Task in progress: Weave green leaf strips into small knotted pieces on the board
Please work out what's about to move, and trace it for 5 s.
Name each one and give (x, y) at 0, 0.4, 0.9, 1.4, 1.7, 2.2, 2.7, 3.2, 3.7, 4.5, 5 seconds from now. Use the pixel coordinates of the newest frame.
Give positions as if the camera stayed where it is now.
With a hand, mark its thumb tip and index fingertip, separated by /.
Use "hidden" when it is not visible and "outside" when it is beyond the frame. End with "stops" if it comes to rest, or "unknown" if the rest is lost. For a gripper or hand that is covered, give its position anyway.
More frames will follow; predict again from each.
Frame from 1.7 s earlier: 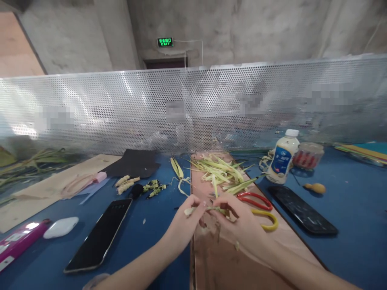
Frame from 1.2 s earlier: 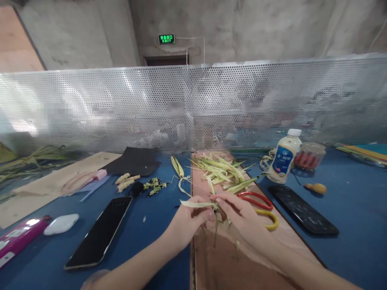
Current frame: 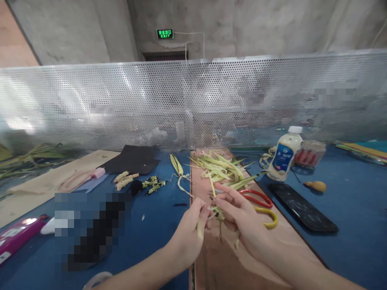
left hand: (209, 205)/(207, 221) (209, 206)/(207, 222) (207, 204)/(207, 219) (208, 207)/(206, 220) (213, 211)/(213, 227) (214, 213)/(211, 229) (218, 215)/(216, 228) (218, 218)/(218, 226) (219, 218)/(218, 228) (219, 217)/(219, 228) (217, 215)/(218, 228)
right hand: (217, 198)/(216, 188) (218, 197)/(217, 184) (216, 198)/(211, 198) (216, 202)/(215, 205) (213, 202)/(214, 208) (215, 200)/(216, 206) (217, 202)/(216, 206) (218, 200)/(216, 205) (219, 201)/(216, 203) (216, 200)/(217, 210) (217, 202)/(216, 204)

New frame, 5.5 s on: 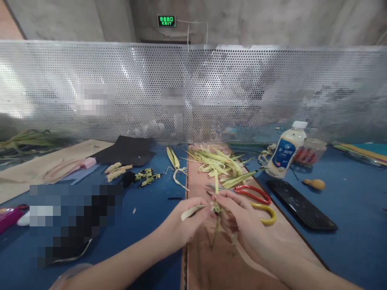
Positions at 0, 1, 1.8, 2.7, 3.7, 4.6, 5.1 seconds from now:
knotted green leaf strip piece: (216, 209) (212, 206) (212, 204) (212, 205) (214, 204) (205, 203) (215, 212)
left hand: (213, 207)/(213, 220) (212, 207)/(212, 218) (211, 204)/(218, 209) (212, 204)/(215, 214) (213, 208)/(215, 213) (196, 192)/(195, 208) (214, 211)/(207, 227)
right hand: (217, 196)/(220, 205) (211, 196)/(210, 202) (214, 197)/(217, 210) (212, 198)/(216, 209) (214, 193)/(216, 203) (212, 202)/(218, 214) (214, 196)/(214, 196)

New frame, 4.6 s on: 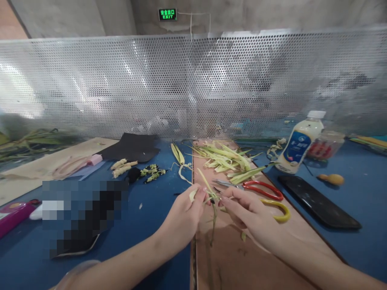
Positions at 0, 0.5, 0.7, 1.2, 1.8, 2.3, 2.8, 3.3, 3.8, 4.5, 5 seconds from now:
knotted green leaf strip piece: (213, 198) (225, 208) (224, 207) (222, 201) (215, 196) (218, 199) (225, 203) (220, 188) (217, 189) (214, 189) (212, 191)
left hand: (204, 187)/(203, 204) (224, 207)/(216, 224) (224, 207)/(222, 226) (218, 198)/(217, 215) (206, 185)/(204, 210) (211, 191)/(197, 223) (219, 203)/(219, 214) (216, 196)/(209, 204) (216, 197)/(211, 198) (213, 196)/(207, 197) (214, 197)/(207, 198)
right hand: (221, 197)/(228, 210) (223, 191)/(223, 191) (226, 190)/(224, 186) (227, 188)/(234, 198) (222, 201)/(230, 214) (226, 190)/(223, 196) (230, 186)/(233, 193) (236, 181)/(241, 183) (234, 187)/(241, 188) (230, 192)/(234, 195) (225, 208)/(217, 205)

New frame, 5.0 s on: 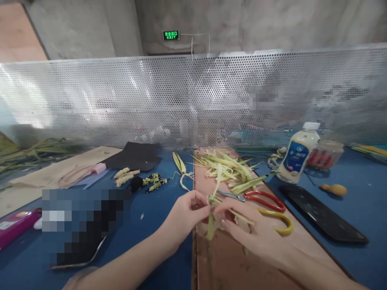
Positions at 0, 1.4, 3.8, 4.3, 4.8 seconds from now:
knotted green leaf strip piece: (213, 201) (213, 203) (216, 207) stops
left hand: (214, 207)/(208, 208) (216, 207)/(208, 210) (218, 206)/(213, 203) (226, 222)/(218, 207) (225, 219)/(221, 208)
right hand: (225, 218)/(218, 216) (218, 223)/(215, 216) unknown

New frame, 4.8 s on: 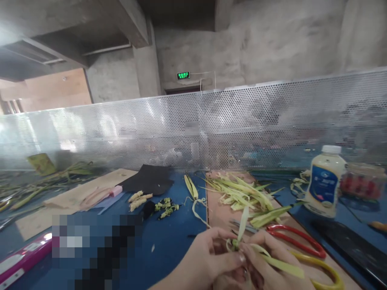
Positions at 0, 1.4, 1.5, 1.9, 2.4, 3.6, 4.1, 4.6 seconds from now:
knotted green leaf strip piece: (236, 245) (234, 244) (234, 245) (235, 253) (233, 245) (234, 253) (234, 255) (237, 254)
left hand: (245, 260)/(239, 244) (239, 251)/(234, 244) (241, 252)/(236, 244) (253, 265)/(243, 259) (239, 247)/(233, 244) (233, 267)/(230, 238) (239, 272)/(236, 245) (253, 271)/(241, 254)
right hand: (243, 247)/(251, 261) (245, 246)/(246, 256) (246, 244)/(248, 255) (242, 249)/(253, 266) (249, 236)/(243, 239) (243, 254)/(257, 276) (241, 254)/(254, 272) (237, 244)/(243, 256)

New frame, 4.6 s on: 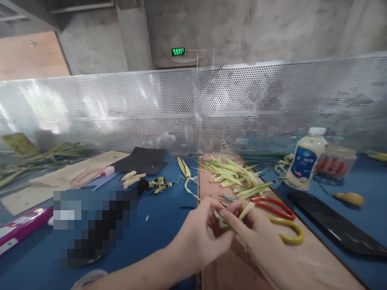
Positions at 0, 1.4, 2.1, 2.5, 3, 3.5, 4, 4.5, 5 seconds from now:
knotted green leaf strip piece: (223, 217) (224, 209) (223, 207) (221, 207) (224, 211) (224, 213) (221, 214) (221, 218) (221, 220)
left hand: (235, 229)/(226, 217) (207, 195)/(207, 204) (208, 192)/(213, 203) (217, 198)/(219, 209) (219, 201)/(216, 210) (216, 200)/(215, 213) (210, 199)/(210, 210) (211, 199)/(210, 210) (217, 203)/(215, 212)
right hand: (223, 210)/(228, 219) (239, 200)/(226, 196) (241, 200)/(227, 199) (235, 203)/(222, 198) (228, 205)/(225, 217) (231, 208)/(227, 231) (230, 213)/(225, 222) (227, 210)/(216, 210) (230, 218)/(227, 224)

